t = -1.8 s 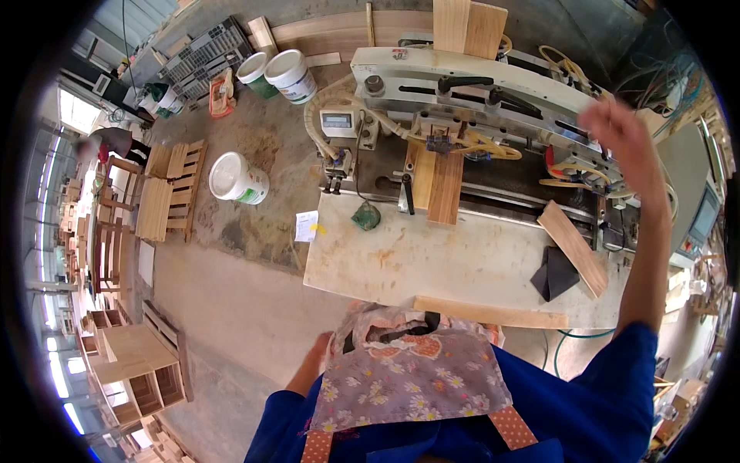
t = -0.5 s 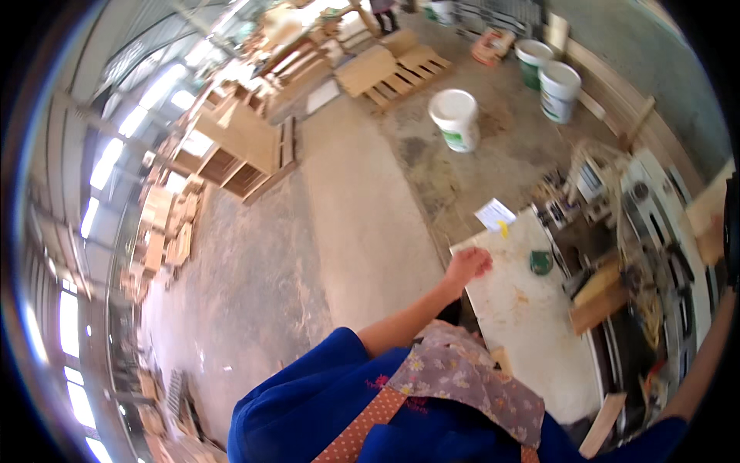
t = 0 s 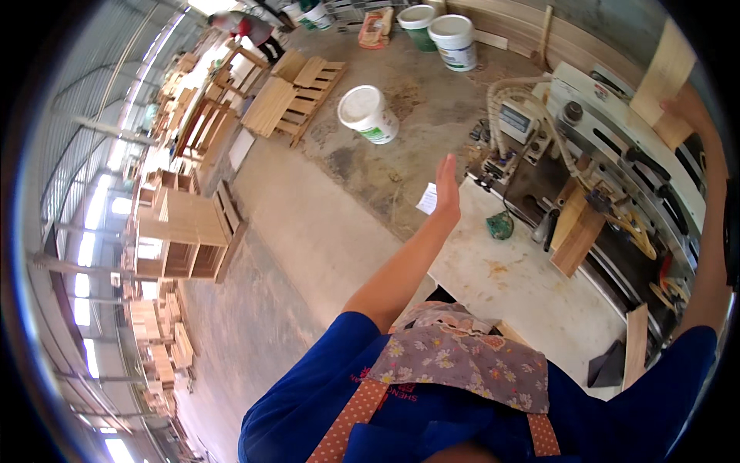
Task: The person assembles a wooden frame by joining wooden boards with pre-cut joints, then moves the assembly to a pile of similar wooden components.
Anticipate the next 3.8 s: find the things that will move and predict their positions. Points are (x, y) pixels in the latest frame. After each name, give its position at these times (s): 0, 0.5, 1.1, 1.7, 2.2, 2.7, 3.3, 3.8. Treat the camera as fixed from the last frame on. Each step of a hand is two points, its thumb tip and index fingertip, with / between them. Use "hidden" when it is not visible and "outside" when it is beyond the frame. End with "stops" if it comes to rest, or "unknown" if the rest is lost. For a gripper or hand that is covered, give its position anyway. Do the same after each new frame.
long pale dovetailed board: (664, 72) (648, 114) (651, 114) (642, 110) (474, 104) (478, 48) (513, 100) (520, 203)
long tan wooden board: (676, 125) (672, 135) (673, 136) (676, 135) (658, 109) (647, 126) (659, 152) (659, 152)
left hand: (440, 156)/(441, 153) (464, 144)/(455, 147) (466, 143)/(463, 144) (611, 141)/(590, 79) (479, 144)/(487, 139) (483, 149)/(489, 146) (501, 191)/(527, 196) (498, 234)/(529, 248)
right hand: (663, 94)/(664, 70) (667, 111)/(670, 84) (680, 114)/(680, 81) unknown

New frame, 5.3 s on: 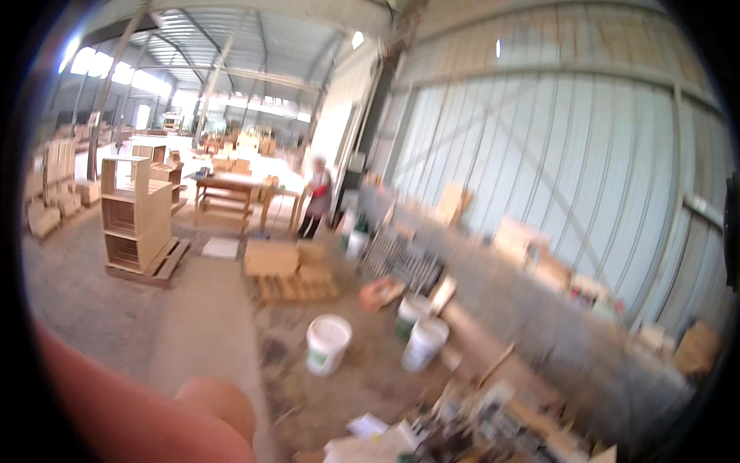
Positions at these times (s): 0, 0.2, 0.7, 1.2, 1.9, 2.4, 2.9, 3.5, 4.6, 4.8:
short pale socketed board: (462, 460) (462, 460) (462, 460) (462, 460) (462, 460) (462, 460) outside outside outside outside
left hand: (314, 342)/(291, 274) (303, 330)/(283, 266) (302, 301)/(290, 238) outside (392, 434)/(424, 416) outside outside outside outside outside

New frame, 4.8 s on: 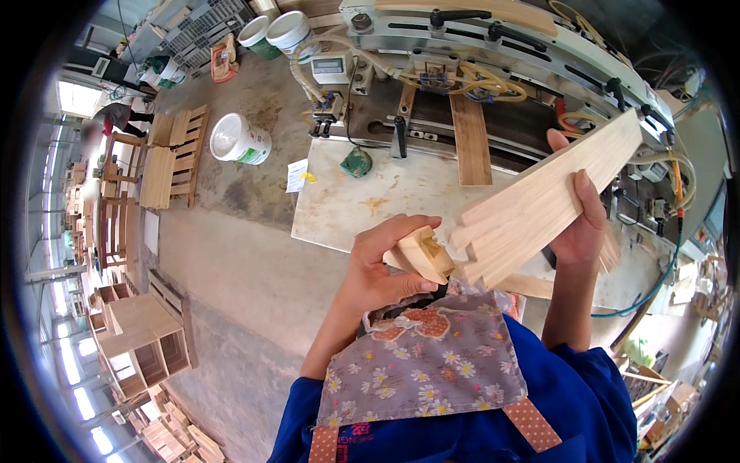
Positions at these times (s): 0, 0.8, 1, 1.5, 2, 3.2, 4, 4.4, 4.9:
long pale dovetailed board: (553, 197) (543, 234) (533, 242) (515, 254) (514, 252) (513, 255) stops
short pale socketed board: (421, 255) (402, 328) (362, 363) (335, 393) (325, 403) stops
left hand: (439, 292)/(432, 223) (419, 313)/(437, 248) (404, 332)/(423, 267) (397, 349)/(406, 298) (394, 353)/(407, 304) (388, 348)/(385, 313) (387, 347)/(384, 312) (389, 345)/(381, 314) (389, 347)/(387, 312)
right hand: (584, 171)/(555, 138) (580, 201)/(550, 163) (569, 208)/(534, 166) (553, 221)/(514, 180) (546, 220)/(510, 183) (546, 224)/(510, 189) stops

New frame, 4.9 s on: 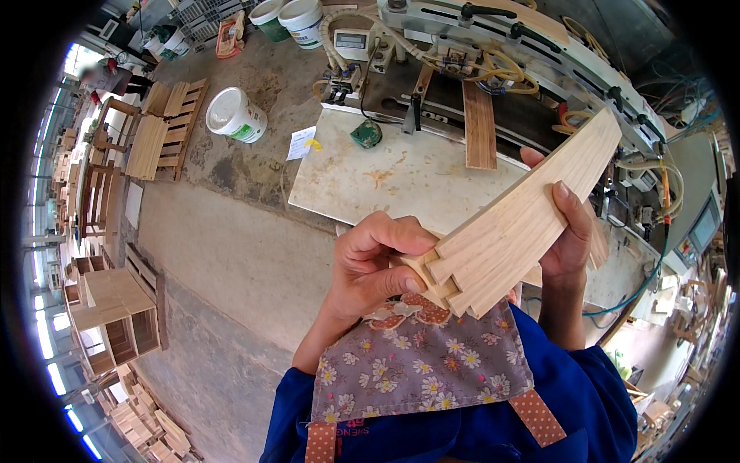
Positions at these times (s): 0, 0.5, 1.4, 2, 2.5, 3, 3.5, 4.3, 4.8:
long pale dovetailed board: (528, 215) (532, 212) (536, 231) (576, 170) (639, 133) (602, 125) (511, 40) (478, 69) (498, 69)
short pale socketed board: (420, 274) (421, 271) (418, 280) (427, 252) (564, 229) (498, 211) (472, 174) (468, 171) (481, 171)
left hand: (419, 290)/(420, 249) (421, 287)/(428, 241) (417, 296)/(425, 253) (434, 255)/(444, 205) (573, 231)/(599, 169) (509, 210)/(532, 158) (471, 183)/(470, 135) (464, 183)/(450, 139) (516, 97)/(510, 95)
right hand: (565, 185)/(530, 156) (568, 180)/(533, 153) (581, 205)/(548, 167) (598, 158)/(563, 119) (651, 145)/(618, 110) (619, 114)/(581, 94) (505, 92)/(494, 70) (481, 130)/(461, 98) (509, 133)/(490, 102)

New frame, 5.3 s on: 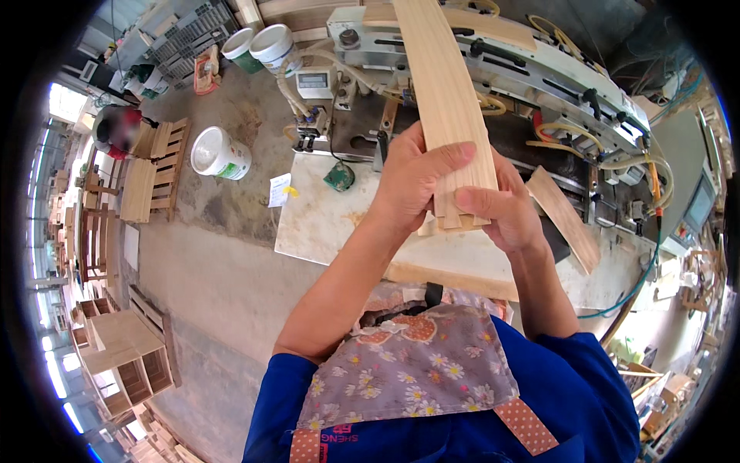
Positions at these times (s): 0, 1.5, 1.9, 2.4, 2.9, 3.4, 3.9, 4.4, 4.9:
long pale dovetailed board: (447, 104) (415, 87) (367, 116) (317, 158) (347, 169) (349, 179) (348, 183) (299, 193) (253, 219)
short pale socketed board: (443, 228) (443, 247) (438, 276) (468, 250) (496, 259) (498, 256) (498, 252) (438, 229) (388, 225)
plain brown wooden plank: (565, 218) (565, 218) (565, 218) (565, 218) (565, 218) (565, 218) (565, 218) (556, 202) (560, 219)
left hand: (469, 147)/(468, 126) (473, 165)/(470, 131) (443, 197)/(459, 138) (381, 192)/(378, 126) (347, 183)/(347, 136) (350, 200)/(339, 136) (354, 213)/(339, 132) (286, 226)/(288, 155) (253, 238)/(246, 182)
right hand: (463, 193)/(445, 148) (497, 210)/(470, 182) (527, 208)/(489, 204) (545, 198)/(493, 151) (488, 197)/(511, 142) (505, 207)/(515, 150) (507, 223)/(517, 155) (565, 236)/(585, 210) (574, 268)/(592, 246)

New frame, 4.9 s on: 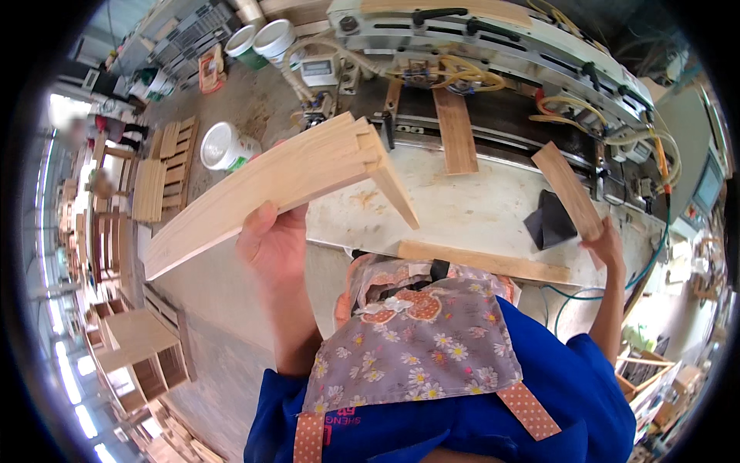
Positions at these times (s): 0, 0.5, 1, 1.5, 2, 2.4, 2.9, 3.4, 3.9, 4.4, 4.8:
long pale dovetailed board: (264, 189) (266, 207) (279, 229) (285, 235) (275, 243) (226, 304) (248, 386) (255, 391) stops
short pale socketed board: (395, 191) (400, 173) (408, 186) (400, 189) (420, 200) (305, 262) hidden hidden hidden hidden hidden
plain brown wooden plank: (570, 197) (523, 124) (452, 133) (459, 86) (472, 135) (269, 99) (177, 295) (174, 280) (179, 275) (188, 272) (216, 276)
left hand: (264, 205)/(256, 156) (306, 188)/(282, 152) (355, 197)/(318, 161) (361, 205)/(327, 175) (382, 190)/(337, 155) (275, 250)/(227, 222) (240, 328)/(206, 326) (249, 323)/(211, 325) (252, 317)/(215, 321) (256, 320)/(217, 324) (258, 313)/(219, 321)
right hand: (585, 247)/(602, 225) (599, 213)/(591, 163) (579, 201)/(548, 129) (591, 196)/(577, 107) (589, 181)/(562, 115) (463, 162)/(436, 84) (281, 234)/(242, 183) (282, 222)/(251, 166) (302, 220)/(264, 161) (306, 221)/(272, 161) (312, 211)/(281, 161)

